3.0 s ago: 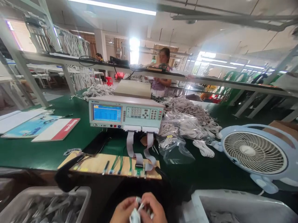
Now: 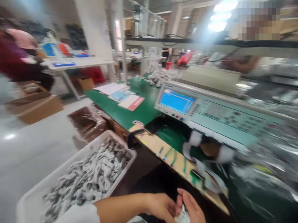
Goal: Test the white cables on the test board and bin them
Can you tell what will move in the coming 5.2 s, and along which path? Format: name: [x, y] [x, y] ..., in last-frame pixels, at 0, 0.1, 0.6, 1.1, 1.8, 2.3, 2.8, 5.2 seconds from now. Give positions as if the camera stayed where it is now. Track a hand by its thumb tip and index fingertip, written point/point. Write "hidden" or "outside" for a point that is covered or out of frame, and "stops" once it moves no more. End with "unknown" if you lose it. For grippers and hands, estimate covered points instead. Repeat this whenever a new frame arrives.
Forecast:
coiled white cable: [183, 216] outside outside outside outside outside outside hidden
left hand: outside/[178, 218] outside/[183, 219] [191, 214]/[190, 206] [195, 208]/[191, 205] [197, 204]/[194, 206] [199, 199]/[193, 203] [199, 199]/[192, 202] unknown
right hand: [188, 196]/[184, 191] [196, 203]/[191, 198] outside/[194, 211] [206, 211]/[202, 206] [206, 215]/[202, 209] [210, 221]/[206, 214] [208, 219]/[204, 212] unknown

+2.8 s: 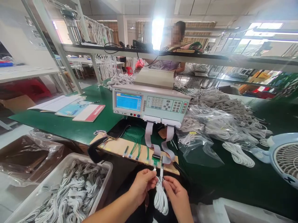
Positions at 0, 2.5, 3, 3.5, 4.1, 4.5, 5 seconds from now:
coiled white cable: hidden hidden outside [147, 203] [148, 199] [155, 203] [163, 195]
coiled white cable: hidden hidden outside [188, 222] outside outside [165, 215]

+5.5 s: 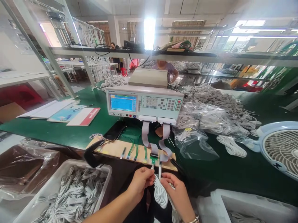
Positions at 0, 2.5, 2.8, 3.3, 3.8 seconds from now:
coiled white cable: [175, 214] [159, 192] [163, 193] [160, 185] [158, 187]
left hand: [155, 169]/[152, 175] [162, 205]/[159, 184] [160, 192]/[162, 188] [151, 170]/[153, 173] [154, 171]/[151, 177]

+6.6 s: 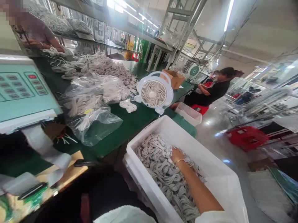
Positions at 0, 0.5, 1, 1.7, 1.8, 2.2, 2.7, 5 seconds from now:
coiled white cable: hidden hidden hidden outside outside outside [58, 219] [44, 208]
coiled white cable: hidden hidden hidden [68, 219] [69, 215] [85, 219] [73, 204] hidden
right hand: [166, 150]/[166, 147] [177, 158]/[176, 150] unknown

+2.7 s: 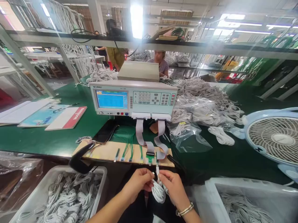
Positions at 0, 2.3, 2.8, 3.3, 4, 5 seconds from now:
coiled white cable: [158, 191] [153, 175] [121, 189] hidden hidden hidden
coiled white cable: [167, 191] hidden hidden [141, 187] [159, 191] [156, 184]
left hand: [155, 174]/[153, 179] [152, 163]/[156, 171] [127, 189]/[126, 183] [144, 200]/[140, 181] [155, 195]/[153, 180] [151, 169]/[149, 175]

